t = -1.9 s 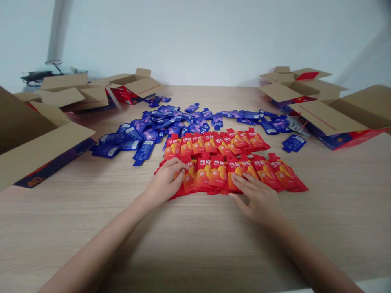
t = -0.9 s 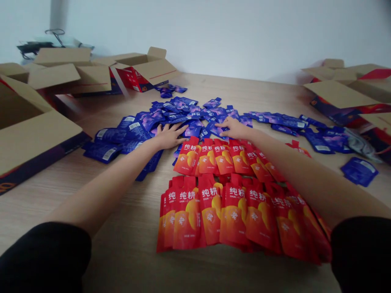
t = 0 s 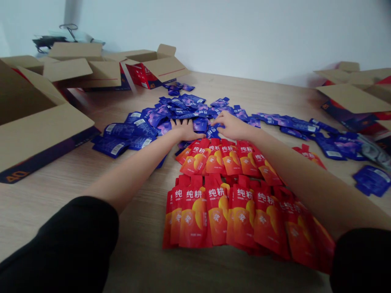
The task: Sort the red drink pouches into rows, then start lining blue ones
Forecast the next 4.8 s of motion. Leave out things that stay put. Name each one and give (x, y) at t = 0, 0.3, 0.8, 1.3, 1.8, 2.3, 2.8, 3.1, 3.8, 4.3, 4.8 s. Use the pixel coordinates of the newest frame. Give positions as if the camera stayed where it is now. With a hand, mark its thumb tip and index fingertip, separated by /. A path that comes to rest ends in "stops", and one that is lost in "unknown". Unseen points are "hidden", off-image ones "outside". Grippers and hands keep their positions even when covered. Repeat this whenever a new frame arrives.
shorter row of red pouches: (238, 160) (238, 160) (247, 158) (246, 160) (252, 156) (255, 153) (250, 152) (248, 149) (250, 147) (242, 147) (254, 151)
left hand: (205, 136)/(190, 119) (198, 130)/(193, 117) (184, 124)/(183, 116) (197, 166)/(208, 149) (206, 167)/(212, 146) (207, 159)/(212, 140) (226, 139)/(227, 132) (262, 166)/(263, 146) (266, 154)/(261, 139) unknown
right hand: (217, 128)/(209, 126) (229, 130)/(219, 130) (196, 158)/(196, 148) (214, 149)/(206, 131) (218, 164)/(212, 146) (220, 155)/(214, 140) (262, 153)/(256, 131) (260, 168)/(257, 147) (295, 153)/(285, 137) (295, 169)/(292, 149) (306, 209)/(323, 162)

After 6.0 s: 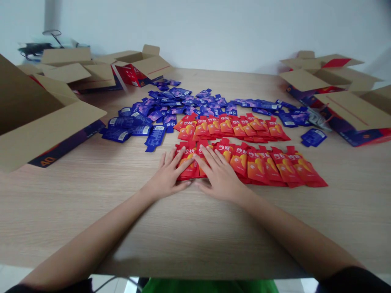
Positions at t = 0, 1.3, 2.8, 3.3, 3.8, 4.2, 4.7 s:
blue drink pouch: (313, 138) (313, 138) (312, 136) (356, 161) (200, 216) (177, 213) (179, 210)
left hand: (190, 182)/(193, 158) (232, 175)/(237, 156) (228, 170)/(235, 154) (226, 182)/(236, 168) (173, 193)/(174, 205) (170, 215)/(175, 204) (181, 226)/(185, 198)
right hand: (198, 182)/(194, 154) (240, 175)/(242, 152) (313, 136)/(314, 134) (352, 167)/(352, 170) (198, 218)/(206, 195) (180, 212)/(185, 192) (187, 171)/(178, 170)

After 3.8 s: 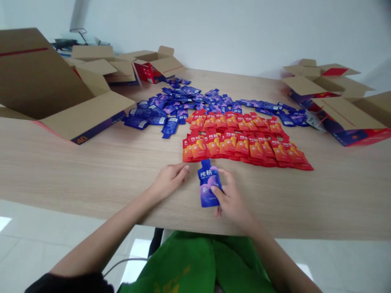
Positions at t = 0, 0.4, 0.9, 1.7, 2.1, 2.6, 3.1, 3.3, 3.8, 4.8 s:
blue drink pouch: (210, 186) (190, 185) (192, 184) (186, 186) stops
blue drink pouch: (170, 126) (170, 126) (170, 126) (170, 117) (210, 185) (199, 186) (202, 185) (199, 187) stops
blue drink pouch: (157, 120) (157, 120) (157, 120) (157, 120) (157, 120) (157, 120) (157, 120) (157, 120) (153, 120) (198, 150)
blue drink pouch: (136, 123) (136, 123) (136, 123) (136, 123) (136, 123) (136, 123) (136, 123) (136, 123) (131, 122) (138, 140)
left hand: (188, 168)/(187, 179) (184, 185)/(188, 179) (191, 198)/(195, 177) (196, 199)/(195, 177) (194, 196)/(191, 175) (198, 198)/(190, 175) (199, 200)/(195, 177) (172, 156)/(171, 145) (149, 122)/(146, 116) (155, 149)/(153, 138)
right hand: (208, 186)/(213, 174) (190, 187)/(194, 173) (199, 153)/(190, 153) (176, 119)/(174, 121) (210, 181)/(208, 182) (203, 184)/(208, 174) (199, 189)/(192, 177) (195, 163)/(190, 163) (154, 126)/(155, 119) (204, 141)/(202, 145)

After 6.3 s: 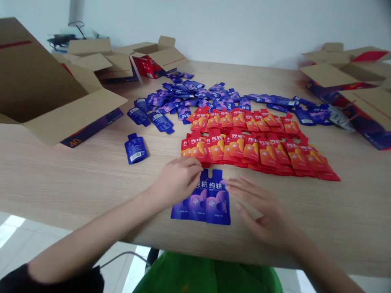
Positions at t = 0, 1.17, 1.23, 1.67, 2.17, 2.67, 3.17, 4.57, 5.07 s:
pile of blue pouches: (197, 97) (189, 93) (189, 93) (189, 89) (191, 88) stops
left hand: (201, 173)/(204, 173) (188, 103)/(188, 99) (188, 102)/(189, 99) (196, 98)/(191, 98) unknown
right hand: (237, 201)/(222, 189) (214, 104)/(213, 98) (214, 102)/(215, 96) (213, 97)/(213, 90) unknown

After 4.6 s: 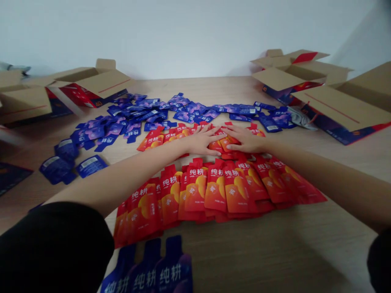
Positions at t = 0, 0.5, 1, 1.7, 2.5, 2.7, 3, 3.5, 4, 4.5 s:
longer row of red pouches: (214, 191) (214, 191) (214, 191) (214, 191) (214, 191) (214, 191) (214, 191) (224, 183) (225, 179) (224, 177)
left hand: (220, 156)/(226, 136) (227, 161)/(237, 141) (229, 155)/(238, 138) (241, 142)/(244, 131) (239, 140)/(241, 126) (209, 150)/(212, 133) (148, 240)/(160, 196) (147, 232)/(153, 197) (148, 223)/(153, 187) (208, 221)/(212, 182)
right hand: (226, 148)/(221, 129) (237, 158)/(223, 137) (246, 156)/(229, 133) (259, 144)/(256, 126) (271, 142)/(267, 125) (272, 164)/(259, 153) (210, 225)/(194, 198) (174, 230)/(172, 194) (174, 215)/(171, 186) (243, 215)/(253, 173)

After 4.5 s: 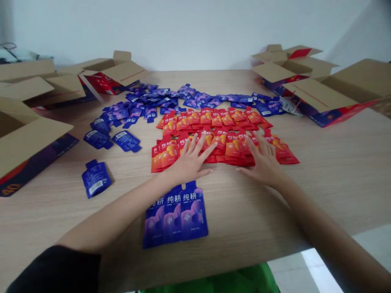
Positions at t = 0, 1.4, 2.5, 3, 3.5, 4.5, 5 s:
blue drink pouch: (153, 225) (153, 225) (158, 196) (151, 206) stops
blue drink pouch: (173, 216) (173, 216) (170, 202) (165, 202) stops
blue drink pouch: (194, 213) (194, 213) (185, 191) (183, 197) stops
blue drink pouch: (97, 178) (97, 178) (97, 178) (94, 177) (106, 183) (201, 184) (197, 195)
longer row of red pouches: (223, 149) (216, 146) (224, 146) stops
left hand: (211, 170)/(215, 144) (224, 157)/(224, 138) (168, 212)/(171, 188) (126, 181)/(115, 161) (104, 187)/(105, 177) (183, 217)/(192, 200) (118, 133)/(111, 130)
right hand: (235, 167)/(243, 135) (270, 159)/(278, 141) (178, 209)/(171, 188) (185, 208)/(176, 195) (202, 203)/(194, 194) (193, 206)/(186, 183) (203, 195)/(196, 193)

